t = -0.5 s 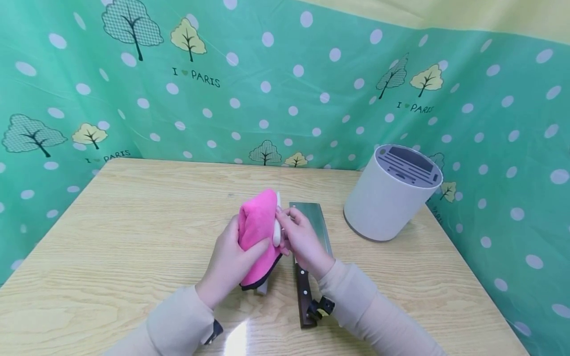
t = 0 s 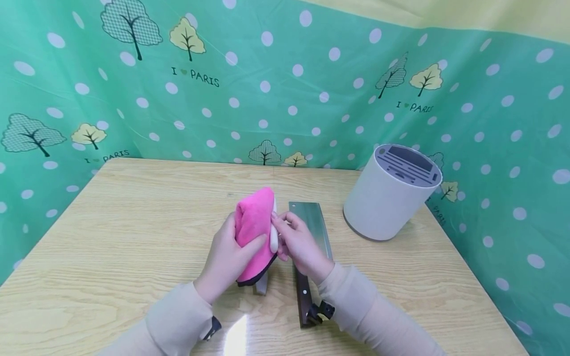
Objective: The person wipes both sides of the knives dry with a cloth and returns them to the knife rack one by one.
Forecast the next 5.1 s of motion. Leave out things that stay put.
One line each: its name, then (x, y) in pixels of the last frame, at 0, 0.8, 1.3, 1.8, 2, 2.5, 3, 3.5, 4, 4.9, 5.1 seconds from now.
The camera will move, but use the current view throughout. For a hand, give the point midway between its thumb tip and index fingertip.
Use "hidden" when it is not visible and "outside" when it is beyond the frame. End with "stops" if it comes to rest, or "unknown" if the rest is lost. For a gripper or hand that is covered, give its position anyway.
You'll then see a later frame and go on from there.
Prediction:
small knife with cream handle: (274, 212) (269, 214) (275, 213) (279, 207) (280, 205) (281, 202) (281, 203) stops
left hand: (255, 227) (250, 219) (255, 225) (256, 229) (256, 229) (247, 226) stops
right hand: (269, 222) (263, 231) (270, 224) (272, 218) (273, 217) (272, 215) (274, 214) (279, 216) (279, 215) (275, 213) (274, 212)

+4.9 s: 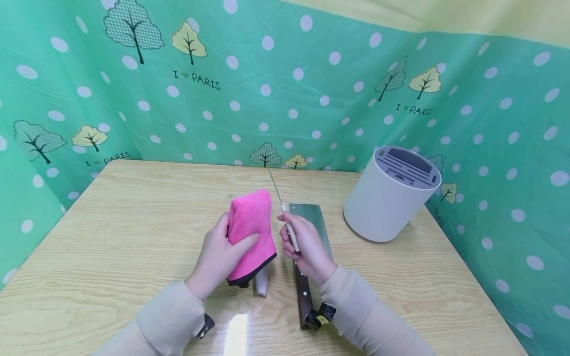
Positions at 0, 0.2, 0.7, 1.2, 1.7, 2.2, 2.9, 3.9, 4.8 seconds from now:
pink cloth with black trim: (251, 235) (251, 235) (254, 236) (254, 234) (256, 235) (256, 236) (260, 242) (265, 252) (260, 247)
left hand: (247, 229) (247, 228) (251, 229) (251, 225) (255, 227) (256, 228) (262, 236) (266, 242) (260, 237)
right hand: (277, 216) (276, 215) (273, 214) (272, 224) (267, 224) (266, 223) (271, 218) (279, 214) (270, 220)

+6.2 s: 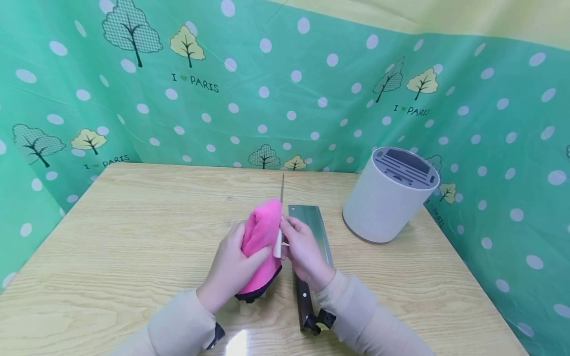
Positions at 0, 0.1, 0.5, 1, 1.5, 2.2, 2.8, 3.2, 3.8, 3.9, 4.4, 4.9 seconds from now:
pink cloth with black trim: (261, 247) (262, 249) (266, 252) (267, 254) (260, 249) (254, 248) (250, 248) (248, 248) (246, 248) (246, 248) (244, 249) (241, 250)
small knife with cream handle: (281, 214) (282, 211) (287, 207) (298, 201) (310, 183) (332, 166) (379, 147) (394, 146) (430, 140) (434, 140) (429, 143) (416, 149)
left hand: (262, 239) (263, 239) (264, 243) (267, 248) (257, 245) (253, 243) (248, 243) (245, 244) (243, 243) stops
right hand: (273, 220) (275, 218) (280, 212) (289, 201) (305, 191) (331, 176) (381, 153) (400, 145) (435, 138) (439, 138) (434, 141) unknown

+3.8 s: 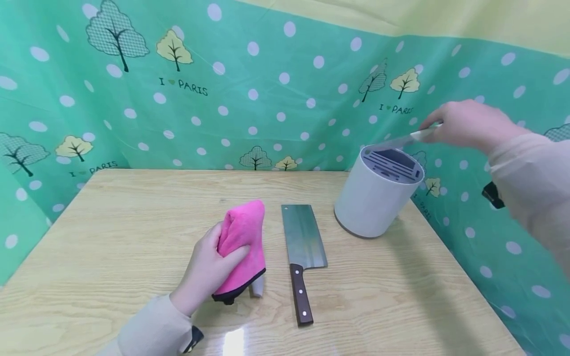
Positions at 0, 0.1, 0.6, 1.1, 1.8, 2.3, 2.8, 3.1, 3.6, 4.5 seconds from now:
pink cloth with black trim: (241, 248) (242, 248) (240, 250) (237, 250) (228, 249) (227, 247) (225, 244) (220, 238) (217, 236) (215, 241)
small knife with cream handle: (411, 137) (415, 137) (411, 140) (400, 146) (386, 153) (378, 155) (383, 155) (391, 156) stops
left hand: (239, 243) (239, 243) (237, 244) (235, 242) (227, 241) (225, 240) (223, 236) (218, 231) (215, 230) (212, 234)

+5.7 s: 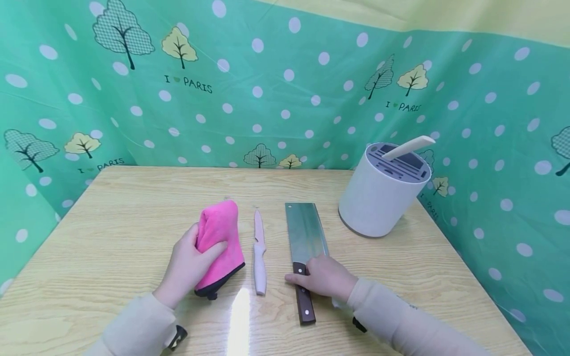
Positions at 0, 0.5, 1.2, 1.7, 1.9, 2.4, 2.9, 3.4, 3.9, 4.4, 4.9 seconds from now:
pink cloth with black trim: (219, 246) (220, 246) (219, 244) (220, 245) (221, 244) (222, 244) (220, 241) (221, 232) (226, 217) (240, 204) (257, 202)
cleaver with dark wooden handle: (305, 249) (306, 249) (310, 245) (318, 243) (321, 242) (326, 239) (326, 237) (322, 232) (312, 232) (304, 230) (290, 230)
left hand: (216, 239) (217, 238) (217, 237) (218, 237) (219, 237) (219, 237) (218, 235) (217, 230) (222, 214) (231, 205) (249, 203)
right hand: (296, 286) (296, 285) (307, 280) (320, 275) (324, 274) (331, 271) (332, 265) (331, 264) (325, 265) (320, 267) (308, 265)

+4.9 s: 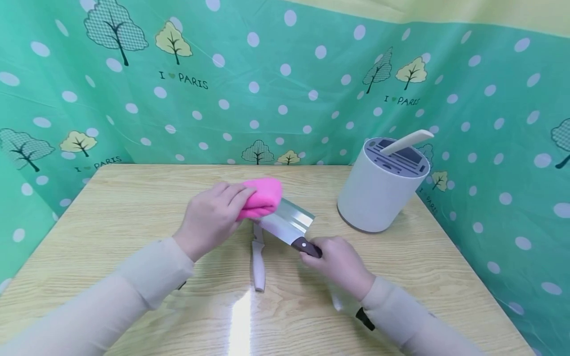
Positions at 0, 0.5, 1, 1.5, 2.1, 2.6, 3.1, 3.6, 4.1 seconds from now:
pink cloth with black trim: (254, 199) (252, 205) (259, 212) (263, 217) (265, 219) (264, 218) (257, 213) (245, 205) (232, 201)
cleaver with dark wooden handle: (288, 226) (274, 233) stops
left hand: (246, 200) (257, 205) (264, 216) (265, 228) (274, 246) (275, 242) (270, 234) (258, 226) (246, 217)
right hand: (307, 261) (295, 263) (292, 266) (293, 264) (293, 265) (293, 265) (294, 266) (296, 267) (298, 269)

